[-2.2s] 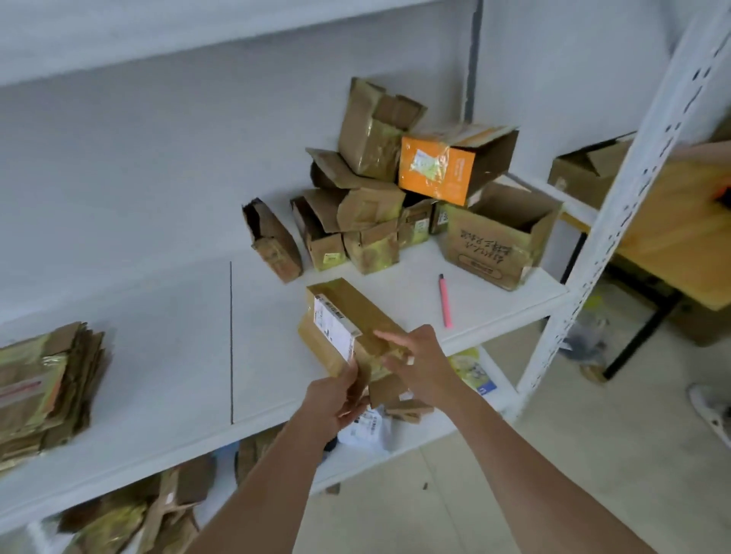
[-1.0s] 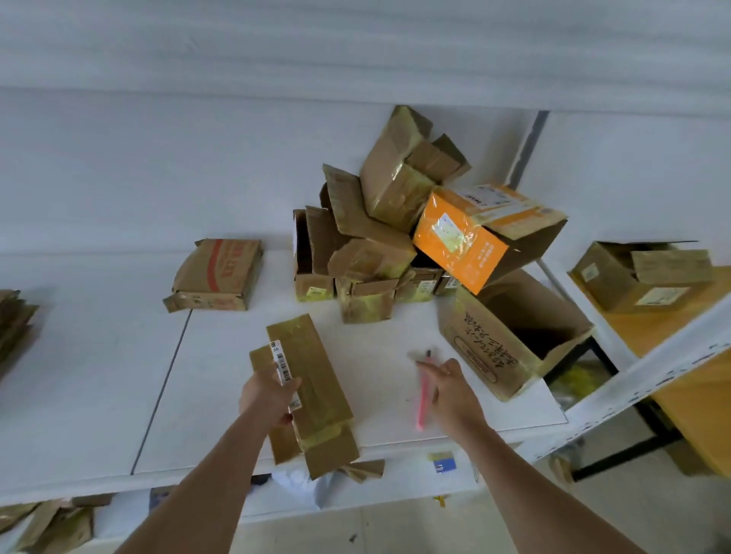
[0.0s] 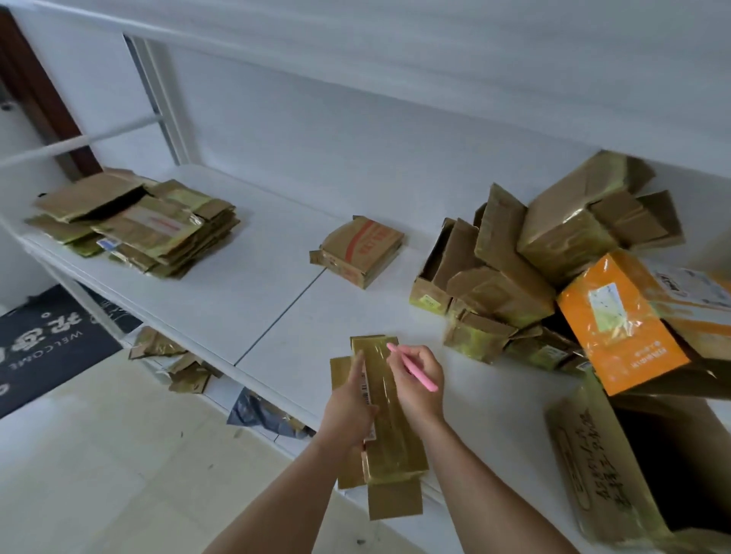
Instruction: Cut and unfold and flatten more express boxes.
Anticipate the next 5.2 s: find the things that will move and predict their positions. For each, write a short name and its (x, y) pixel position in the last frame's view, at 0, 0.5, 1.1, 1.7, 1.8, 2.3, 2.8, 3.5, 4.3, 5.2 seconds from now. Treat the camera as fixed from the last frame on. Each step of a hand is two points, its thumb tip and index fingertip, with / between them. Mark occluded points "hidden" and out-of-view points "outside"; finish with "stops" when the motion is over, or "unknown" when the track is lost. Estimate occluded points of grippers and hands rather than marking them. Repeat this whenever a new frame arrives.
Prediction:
long brown dezone cardboard box: (386, 417) (383, 414) (382, 415) (378, 413) (379, 414) (378, 414) (388, 416) (392, 402) stops
pink utility knife: (413, 369) (409, 359) (406, 360) (417, 405) (423, 419) (439, 489) (496, 520) (503, 480) (490, 481) (504, 509)
left hand: (370, 403)/(359, 350) (378, 408)/(371, 355) (376, 406)/(369, 354) (375, 405)/(368, 354) (374, 404)/(368, 355) (374, 402)/(368, 354) (379, 403)/(366, 355) (416, 423)/(408, 373) stops
right hand: (394, 352)/(395, 354) (393, 344)/(393, 352) (389, 348)/(392, 358) (391, 390)/(400, 406) (396, 402)/(406, 420) (415, 460)/(420, 481) (476, 482)/(473, 494) (491, 445)/(485, 451) (481, 444)/(475, 455) (484, 465)/(479, 476)

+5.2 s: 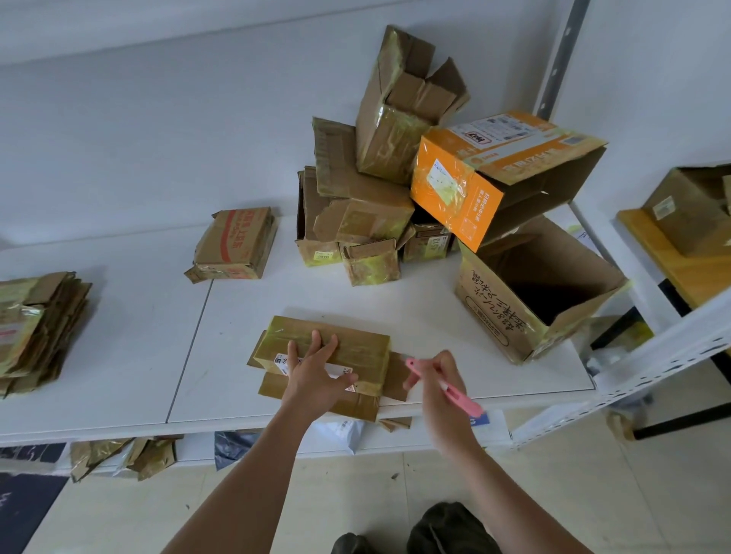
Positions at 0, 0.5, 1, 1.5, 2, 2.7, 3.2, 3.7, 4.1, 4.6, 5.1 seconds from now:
long brown dezone cardboard box: (326, 362) (303, 403) (338, 367) (316, 382) (313, 376) (314, 377) (313, 387) (303, 401) (271, 372) (275, 408) (281, 430)
pink utility knife: (444, 387) (387, 401) (416, 353) (424, 357) (412, 350) (424, 364) (432, 344) (419, 342) stops
left hand: (356, 370)/(331, 333) (310, 367)/(237, 352) (344, 381)/(356, 314) (359, 390)/(352, 335) (345, 394)/(329, 339) (337, 392)/(324, 339) (339, 371)/(304, 334) (298, 378)/(294, 375) (261, 354)/(252, 359) (254, 391)/(257, 396) (257, 416)/(258, 412)
right hand: (416, 364)/(416, 375) (370, 375)/(372, 382) (402, 326)/(404, 334) (403, 335)/(402, 344) (385, 333)/(387, 345) (396, 351)/(401, 365) (423, 328)/(424, 330) (318, 379)/(334, 340) (268, 347)/(285, 293) (258, 401)/(284, 345) (262, 426)/(285, 381)

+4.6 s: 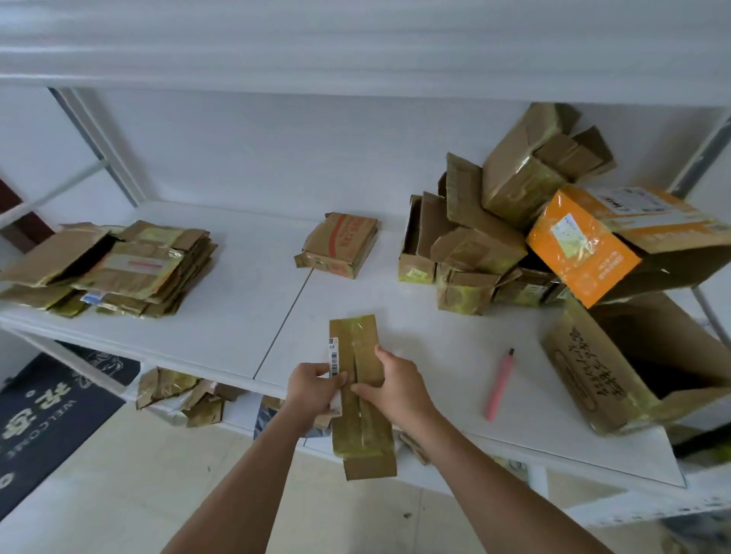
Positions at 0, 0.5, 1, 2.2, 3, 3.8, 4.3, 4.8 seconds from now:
long brown dezone cardboard box: (359, 394) (356, 417) (358, 417) (386, 340) (390, 339) (384, 355) (385, 372) (379, 377)
left hand: (343, 373)/(344, 378) (337, 397)/(338, 394) (339, 396)/(328, 391) (381, 324)/(366, 273) (376, 343)/(365, 276) (374, 358)/(384, 335) (403, 399)/(382, 338) (384, 400)/(384, 343)
right hand: (349, 382)/(378, 341) (344, 406)/(369, 374) (358, 406)/(375, 368) (401, 325)/(408, 281) (426, 330)/(415, 292) (440, 357)/(439, 345) (476, 365)/(470, 358) (411, 359)/(410, 330)

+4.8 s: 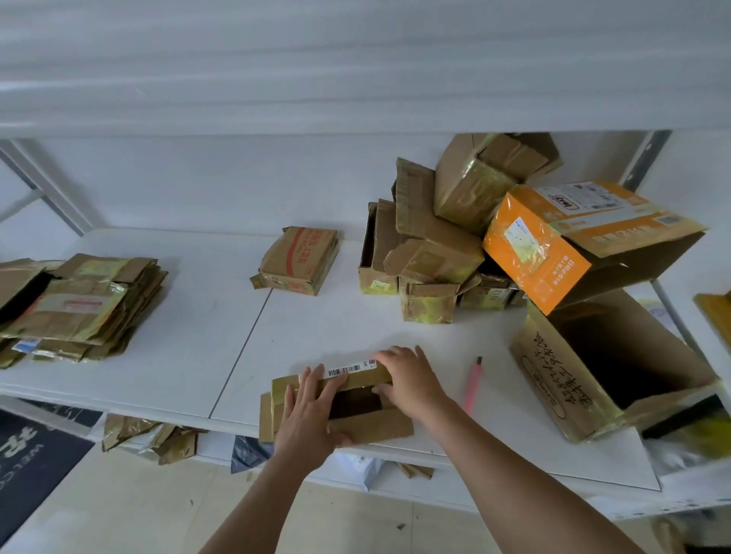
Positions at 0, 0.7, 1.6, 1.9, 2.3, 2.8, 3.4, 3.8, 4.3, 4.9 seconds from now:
long brown dezone cardboard box: (340, 406) (342, 392) (389, 361) (373, 368) (358, 372) (359, 380) (327, 390) (354, 350) (321, 410) (329, 424)
left hand: (348, 429)/(344, 368) (340, 392)/(312, 394) (363, 383)/(355, 346) (351, 358)/(319, 312) (334, 374)/(323, 311) (322, 367)/(323, 306) (327, 347)/(335, 283) (304, 362)/(242, 321) (227, 429)/(238, 410) (255, 444)/(250, 416)
right hand: (373, 382)/(371, 351) (363, 395)/(384, 382) (388, 316)/(438, 278) (366, 333)/(399, 280) (371, 343)/(378, 303) (402, 350)/(394, 295) (382, 343)/(372, 323) (426, 334)/(420, 341) (401, 431)/(364, 414) (356, 437)/(367, 393)

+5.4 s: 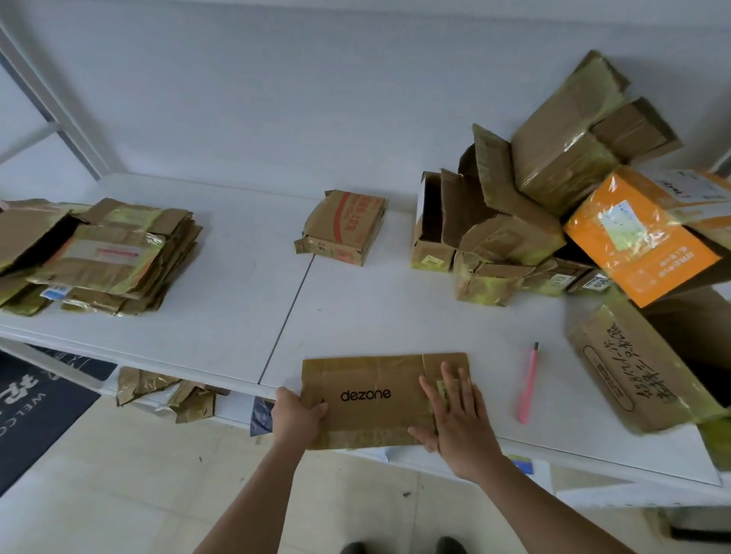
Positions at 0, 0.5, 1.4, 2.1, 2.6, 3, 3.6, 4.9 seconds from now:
long brown dezone cardboard box: (384, 400) (316, 369) outside (35, 247) (57, 253) (28, 238) (22, 222) (22, 222)
left hand: (325, 405)/(298, 402) (246, 413)/(248, 407) outside outside outside/(8, 258) outside (28, 261)/(52, 230) (308, 247)/(313, 246)
right hand: (413, 422)/(430, 370) (355, 379)/(405, 338) outside (27, 252)/(40, 233) (51, 263)/(49, 235) (17, 245)/(17, 209) (109, 287)/(119, 241) (340, 272)/(362, 261)

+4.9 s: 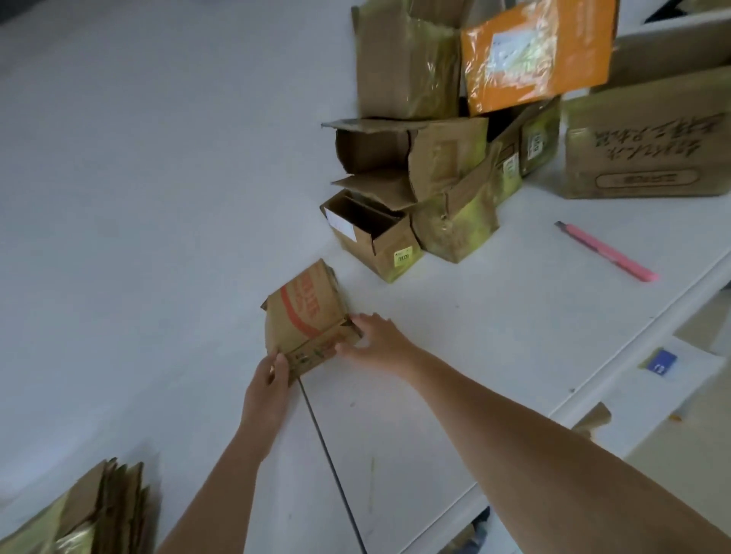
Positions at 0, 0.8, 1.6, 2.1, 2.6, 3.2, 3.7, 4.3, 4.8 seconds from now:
pink utility knife: (607, 252) (607, 252) (607, 252) (604, 255) (519, 177) (524, 220) (518, 240) (597, 222) outside
small cardboard box with red stripe: (308, 318) (522, 323) (522, 323) (526, 339) (531, 333) (539, 329) (541, 332) (528, 333) (525, 341)
left hand: (279, 352)/(284, 351) (594, 388)/(612, 414) (498, 266)/(445, 270) (511, 268)/(466, 284) (514, 270)/(482, 298) (508, 267)/(480, 296) (504, 270)/(476, 298) (505, 272)/(498, 297) (509, 275)/(476, 306)
right hand: (335, 342)/(345, 314) (698, 314)/(713, 270) (642, 249)/(604, 231) (615, 247)/(594, 257) (506, 171)/(496, 175) (497, 233)/(504, 224) (491, 244)/(511, 234) (559, 236)/(602, 210) (710, 219)/outside

